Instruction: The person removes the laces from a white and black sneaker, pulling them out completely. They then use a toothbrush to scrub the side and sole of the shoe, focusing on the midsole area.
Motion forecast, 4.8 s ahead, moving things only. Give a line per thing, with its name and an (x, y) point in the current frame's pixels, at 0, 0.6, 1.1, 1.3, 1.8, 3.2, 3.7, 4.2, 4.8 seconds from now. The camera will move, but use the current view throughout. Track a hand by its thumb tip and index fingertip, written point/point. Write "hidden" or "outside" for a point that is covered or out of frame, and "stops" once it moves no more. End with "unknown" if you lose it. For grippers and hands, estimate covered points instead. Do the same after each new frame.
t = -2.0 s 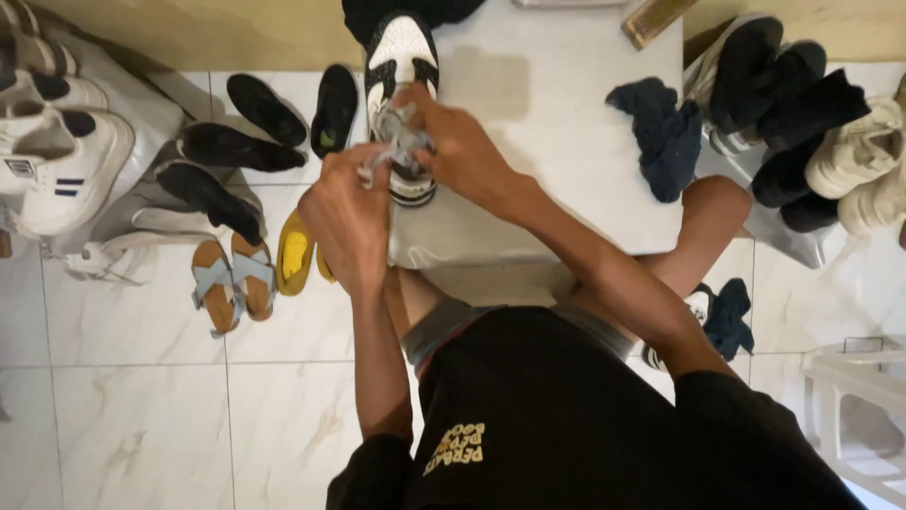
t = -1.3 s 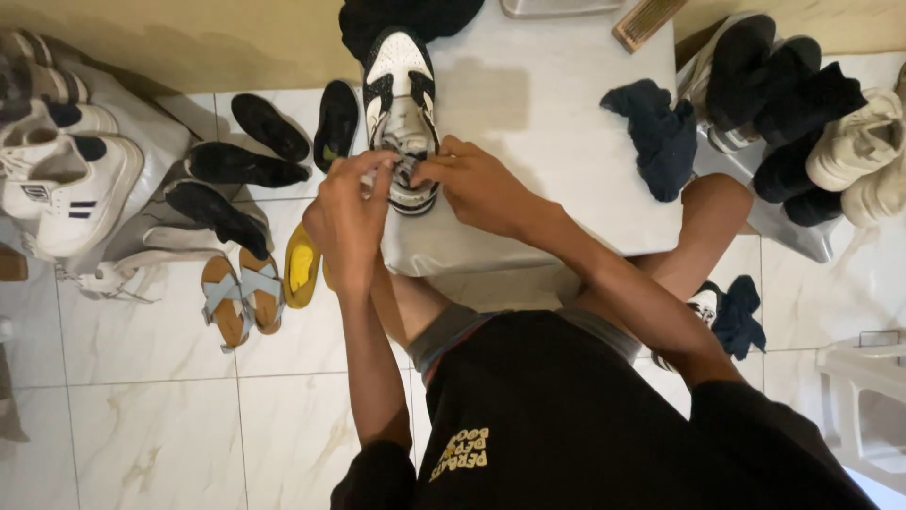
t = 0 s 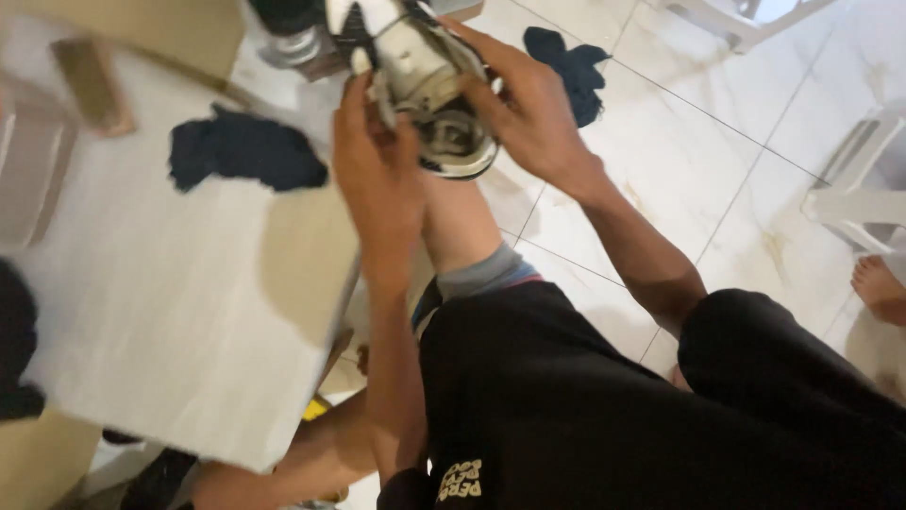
white and black sneaker: (418, 78) (464, 118) (451, 114) (445, 110) (417, 115) hidden hidden hidden hidden
white and black sneaker: (532, 119) (532, 119) (532, 119) (532, 119) (491, 116) (505, 141) (514, 154) (510, 198) (510, 198)
white shoelace: hidden (540, 120) (540, 120) (540, 120) (496, 118) (513, 139) (526, 147) (523, 189) (569, 224)
bundled grayish shoelace: (452, 135) hidden hidden hidden (439, 151) hidden hidden hidden hidden
left hand: (406, 127)/(368, 73) (461, 153)/(432, 138) (455, 152)/(445, 144) (458, 140)/(430, 156) (523, 168)/(496, 158) (478, 163)/(461, 142) (492, 170)/(466, 123) (481, 166)/(490, 160) (378, 101)/(373, 91)
right hand: (470, 86)/(451, 22) (504, 139)/(492, 110) (491, 140)/(480, 117) (495, 141)/(483, 125) (520, 136)/(509, 104) (526, 146)/(514, 111) (524, 141)/(528, 93) (508, 173)/(507, 171) (640, 161)/(640, 157)

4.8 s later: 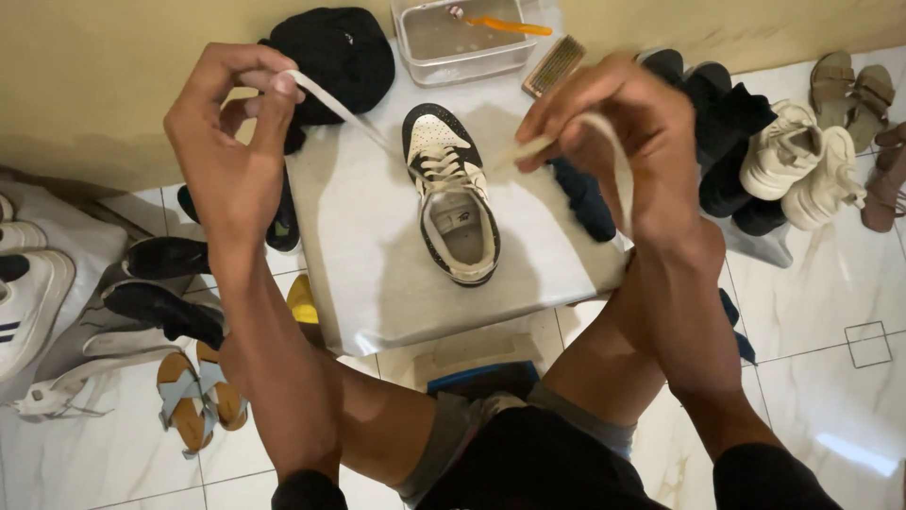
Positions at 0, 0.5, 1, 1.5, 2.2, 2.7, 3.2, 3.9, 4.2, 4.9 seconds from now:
white and black sneaker: (450, 194) (450, 194) (450, 194) (450, 194) (450, 194) (455, 184) (444, 169) (451, 158) (453, 164) (452, 168)
white shoelace: (442, 166) (445, 168) (455, 170) (449, 158) (447, 157) (447, 156) (439, 145) (444, 136) (447, 144) (439, 140)
left hand: (295, 82)/(287, 71) (336, 139)/(327, 99) (428, 179)/(432, 197) (437, 183)/(438, 178) (218, 154)/(263, 186) (397, 197)/(378, 153) (424, 184)/(427, 147) (438, 173)/(444, 168) (442, 172)/(446, 175) (409, 142)/(414, 161)
right hand: (560, 128)/(563, 125) (589, 241)/(547, 243) (490, 173)/(487, 171) (545, 138)/(539, 155) (576, 142)/(588, 153) (476, 215)/(462, 162) (473, 187)/(457, 157) (469, 177)/(464, 166) (469, 167)/(460, 172) (470, 193)/(464, 167)

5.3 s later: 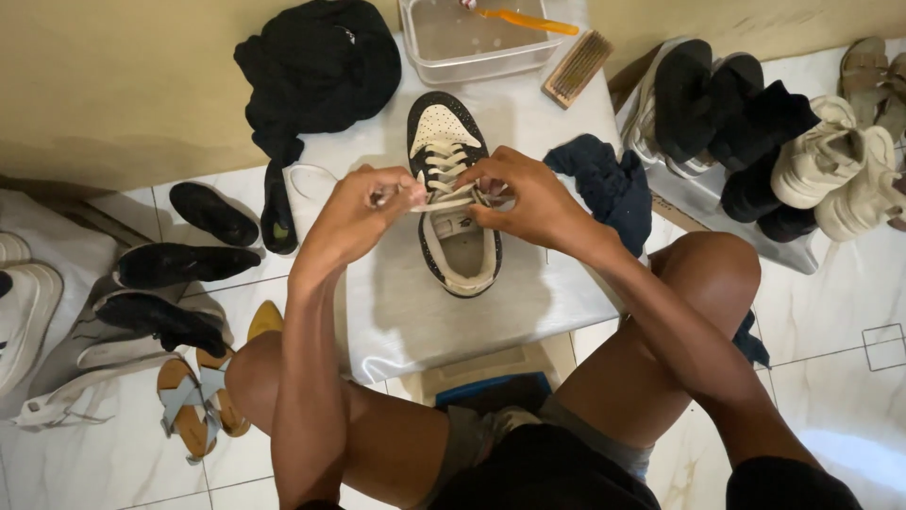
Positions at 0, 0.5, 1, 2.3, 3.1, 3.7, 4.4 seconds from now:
left hand: (419, 193)/(423, 207) (431, 166)/(436, 166) (456, 197)/(446, 200) (302, 176)/(319, 180) (423, 221)/(420, 149) (429, 222)/(432, 162) (436, 222)/(435, 173)
right hand: (474, 211)/(464, 184) (473, 212)/(464, 186) (469, 212)/(461, 186) (470, 208)/(461, 183) (491, 151)/(485, 156) (521, 149)/(501, 158) (499, 149)/(499, 131)

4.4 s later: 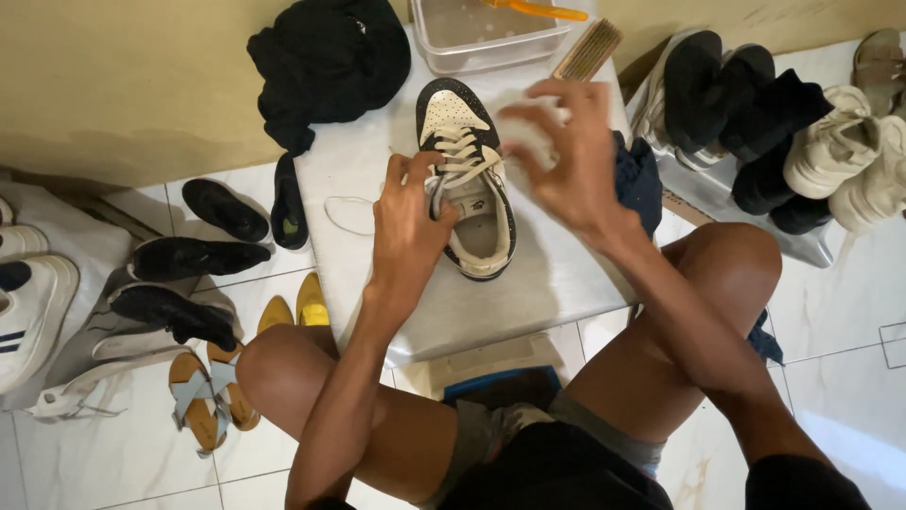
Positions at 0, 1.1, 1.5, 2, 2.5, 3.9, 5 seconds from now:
white shoelace: (460, 156) (453, 155) (458, 152) (459, 159) (451, 159) (441, 161) (422, 166)
left hand: (444, 210)/(443, 162) (444, 213)/(445, 168) (443, 211)/(445, 166) (459, 185)/(462, 175) (412, 168)/(419, 162) (359, 141)/(385, 148) (280, 131)/(300, 147)
right hand: (506, 138)/(506, 119) (461, 183)/(464, 170) (521, 157)/(523, 166) (482, 210)/(475, 150) (487, 202)/(479, 153) (487, 200)/(481, 155) (484, 194)/(475, 154)

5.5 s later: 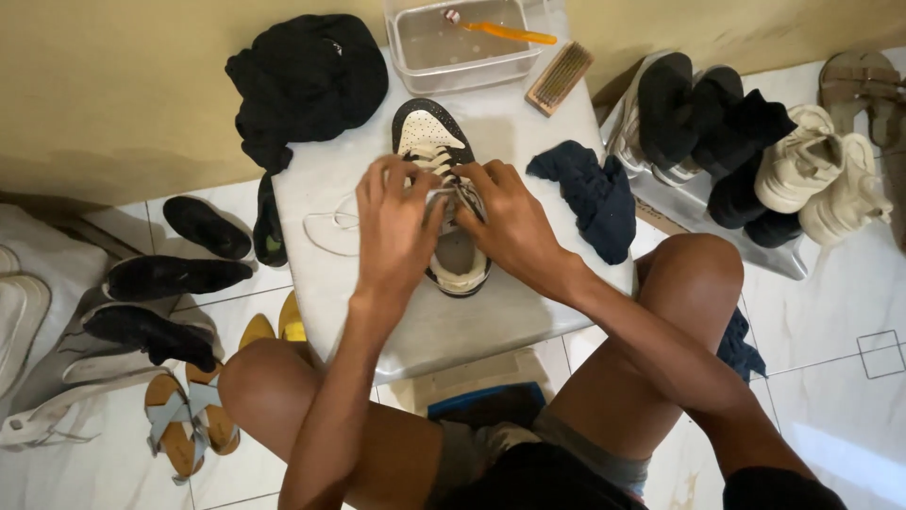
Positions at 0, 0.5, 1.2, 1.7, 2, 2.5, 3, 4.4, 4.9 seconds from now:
white shoelace: (426, 167) (393, 178) (407, 177) (438, 166) (437, 169) (433, 168) (431, 167) (428, 160) (436, 164)
left hand: (443, 196)/(440, 186) (334, 164)/(331, 176) (400, 195)/(373, 150) (413, 218)/(407, 161) (416, 211)/(406, 164) (419, 206)/(407, 160) (420, 207)/(402, 162) (419, 206)/(409, 188) (415, 183)/(430, 174)
right hand: (463, 206)/(456, 170) (468, 202)/(459, 167) (434, 192)/(423, 184) (486, 141)/(483, 156) (484, 173)/(472, 166) (555, 175)/(553, 141) (462, 162)/(471, 133) (442, 194)/(446, 195) (472, 163)/(463, 165)

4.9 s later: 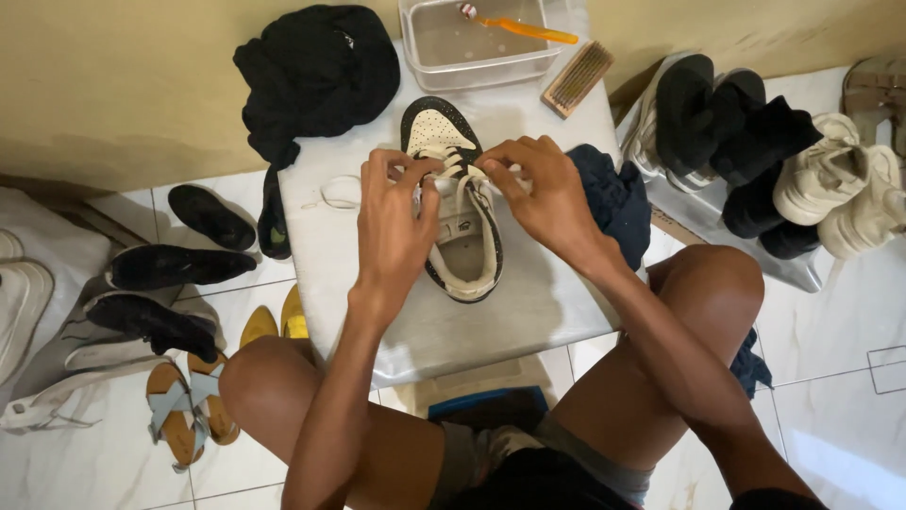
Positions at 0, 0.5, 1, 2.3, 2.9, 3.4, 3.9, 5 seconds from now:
white shoelace: (449, 164) (451, 162) (448, 160) (423, 168) (432, 159) (409, 175) (406, 178) (376, 181)
left hand: (426, 183)/(442, 174) (421, 173)/(432, 177) (444, 176)/(444, 177) (400, 162)/(406, 165) (445, 189)/(448, 175) (353, 182)/(363, 183) (358, 169)/(353, 135) (285, 199)/(306, 198)
right hand: (486, 165)/(476, 167) (509, 158)/(496, 151) (468, 221)/(457, 168) (477, 216)/(449, 168) (479, 216)/(448, 163) (476, 219)/(453, 158) (481, 211)/(464, 156) (490, 207)/(464, 146)

